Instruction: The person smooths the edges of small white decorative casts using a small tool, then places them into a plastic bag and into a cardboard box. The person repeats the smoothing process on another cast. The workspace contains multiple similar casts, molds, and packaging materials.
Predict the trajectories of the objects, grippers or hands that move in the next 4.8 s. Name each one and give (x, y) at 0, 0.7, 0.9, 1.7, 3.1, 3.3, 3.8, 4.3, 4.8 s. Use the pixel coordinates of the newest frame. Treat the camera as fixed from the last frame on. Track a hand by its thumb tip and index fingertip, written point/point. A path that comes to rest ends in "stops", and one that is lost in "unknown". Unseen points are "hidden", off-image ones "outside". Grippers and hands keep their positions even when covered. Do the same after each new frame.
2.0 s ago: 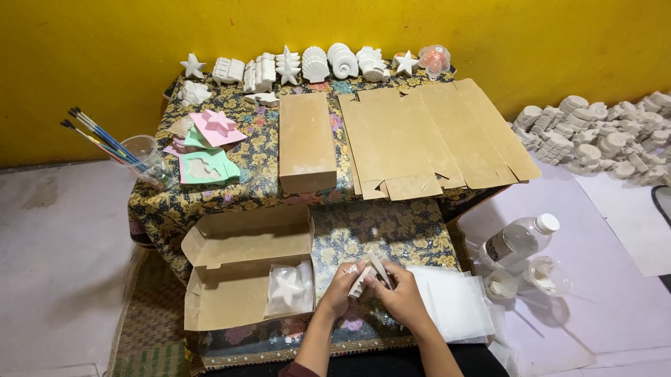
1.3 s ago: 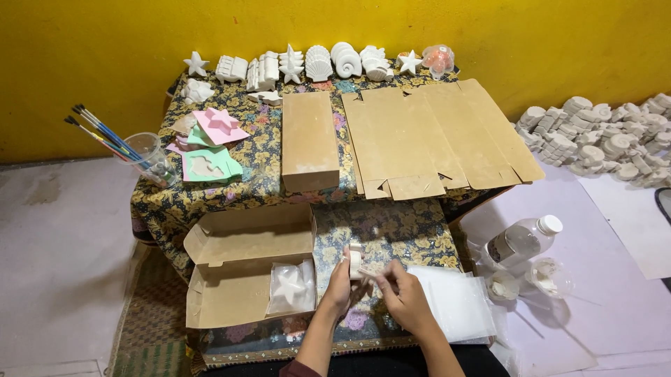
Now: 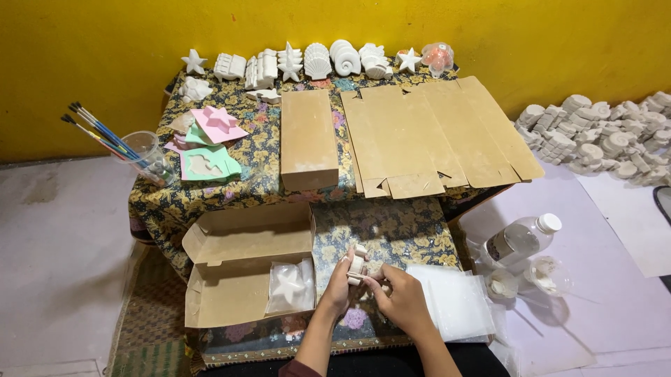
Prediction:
flat wooden stick tool: (362, 276) (371, 262) (370, 265) (377, 275) (396, 264) (368, 269) (371, 268) (362, 279) (359, 287)
left hand: (351, 249)/(368, 260) (354, 251)/(368, 269) (354, 251)/(370, 263) (363, 253)/(363, 279) (351, 252)/(366, 278) (356, 251)/(365, 261) (355, 253)/(366, 260) (352, 253)/(369, 262) (348, 254)/(367, 269)
right hand: (366, 281)/(377, 285) (377, 268)/(377, 273) (374, 270)/(376, 276) (375, 276)/(382, 285) (386, 261)/(383, 263) (373, 275)/(373, 273) (375, 273)/(380, 277) (366, 281)/(379, 289) (365, 287)/(381, 293)

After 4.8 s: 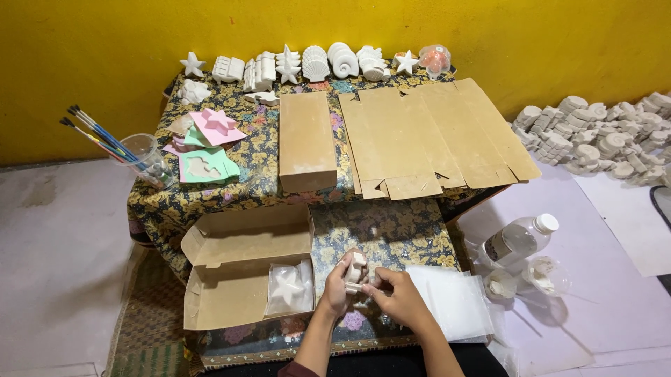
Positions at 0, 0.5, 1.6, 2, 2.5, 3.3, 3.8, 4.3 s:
flat wooden stick tool: (358, 287) (365, 276) (378, 273) (383, 262) stops
left hand: (347, 255)/(365, 270) (351, 254)/(365, 263) (362, 257)/(369, 267) (360, 255)/(367, 261) (365, 261)/(363, 258) (355, 252)/(366, 248) (367, 259)/(372, 264) (368, 260)/(368, 268)
right hand: (364, 288)/(380, 294) (370, 280)/(379, 287) (372, 286)/(371, 263) (387, 265)/(388, 275) (388, 263)/(386, 268) (392, 266)/(396, 271) (385, 266)/(384, 269) (389, 265)/(388, 267)

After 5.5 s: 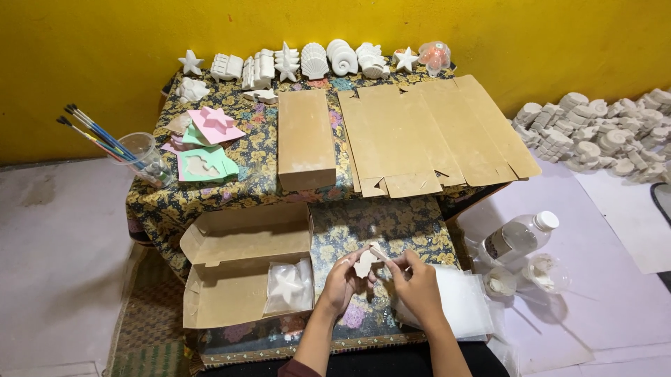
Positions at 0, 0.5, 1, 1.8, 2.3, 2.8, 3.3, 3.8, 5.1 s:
flat wooden stick tool: (383, 258) (370, 271) (370, 274) (386, 254) (383, 255) (369, 269) (365, 270) (379, 261) (368, 270)
left hand: (353, 256)/(369, 246) (354, 255)/(370, 248) (355, 257)/(372, 246) (355, 254)/(371, 246) (357, 257)/(371, 247) (351, 255)/(366, 241) (325, 248)/(369, 242) (342, 254)/(366, 244) (352, 253)/(371, 248)
right hand: (388, 265)/(393, 272) (376, 276)/(380, 283) (376, 278)/(381, 286) (393, 264)/(396, 272) (389, 263)/(394, 271) (380, 279)/(381, 285) (372, 275)/(379, 283) (384, 268)/(388, 274) (378, 278)/(385, 284)

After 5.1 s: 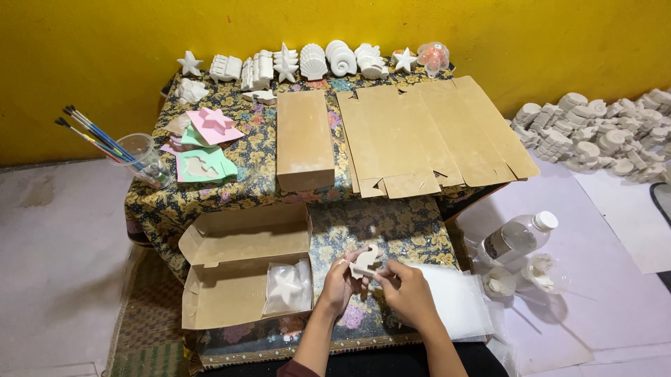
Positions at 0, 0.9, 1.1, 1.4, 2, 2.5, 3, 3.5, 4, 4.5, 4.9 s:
flat wooden stick tool: (367, 271) (373, 262) (370, 268) (368, 271) (375, 268) (393, 231) (409, 230) stops
stack of plastic bags: (454, 302) (454, 302) (454, 302) (454, 302) (454, 302) (454, 302) (454, 302) (454, 302) (442, 302) (437, 299) (437, 296)
left hand: (351, 254)/(370, 249) (353, 254)/(371, 248) (350, 256)/(369, 249) (351, 257)/(368, 249) (355, 258)/(365, 241) (369, 263)/(364, 239) (371, 278)/(366, 240) (346, 273)/(350, 248) (444, 326)/(441, 305) (458, 337)/(446, 296) (423, 307)/(424, 301)
right hand: (377, 279)/(384, 285) (378, 272)/(380, 278) (375, 274)/(375, 279) (377, 281)/(376, 284) (386, 276)/(388, 280) (404, 249)/(398, 243) (377, 252)/(375, 241) (367, 287)/(379, 275) (474, 304)/(483, 308) (454, 299)/(454, 306) (432, 299)/(436, 282)

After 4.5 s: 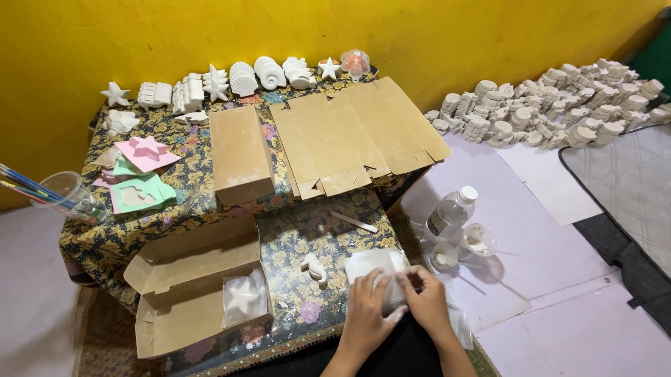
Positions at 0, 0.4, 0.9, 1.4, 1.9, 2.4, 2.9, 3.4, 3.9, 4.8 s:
white plaster seahorse cast: (313, 268) (313, 268) (313, 268) (313, 268) (313, 268) (313, 268) (313, 268) (310, 269) (307, 270) (300, 267)
translucent plastic bag: (377, 274) (368, 273) (358, 278) (323, 285) (264, 300) (268, 292) (265, 295) (265, 294) (262, 285) (272, 280)
left hand: (405, 309)/(390, 274) (373, 289)/(373, 283) (338, 285)/(334, 275) (312, 304)/(281, 288) (233, 307)/(248, 290) (287, 301)/(279, 285) (279, 296)/(271, 296) (275, 295)/(273, 286) (256, 286)/(256, 281) (286, 282)/(288, 278)
right hand: (397, 276)/(398, 282) (379, 279)/(382, 264) (373, 290)/(371, 278) (379, 284)/(375, 271) (316, 300)/(322, 263) (290, 292)/(301, 295) (303, 274)/(302, 276) (298, 300)/(291, 259) (309, 284)/(313, 267) (316, 275)/(316, 248)

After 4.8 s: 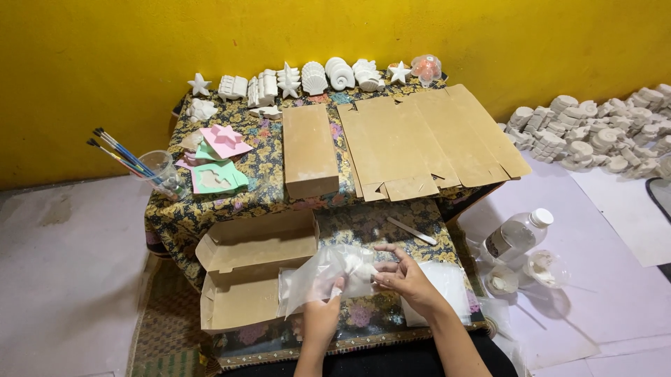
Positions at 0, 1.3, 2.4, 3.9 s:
white plaster seahorse cast: (359, 268) (369, 266) (388, 283) (366, 258)
translucent plastic bag: (328, 276) (360, 271) (378, 281) (358, 259)
left hand: (341, 280)/(342, 277) (386, 285)/(358, 261) (348, 273)/(374, 268) (361, 270)/(359, 259)
right hand: (375, 278)/(374, 251) (389, 251)/(386, 260) (399, 243)/(397, 251) (390, 267)/(386, 275)

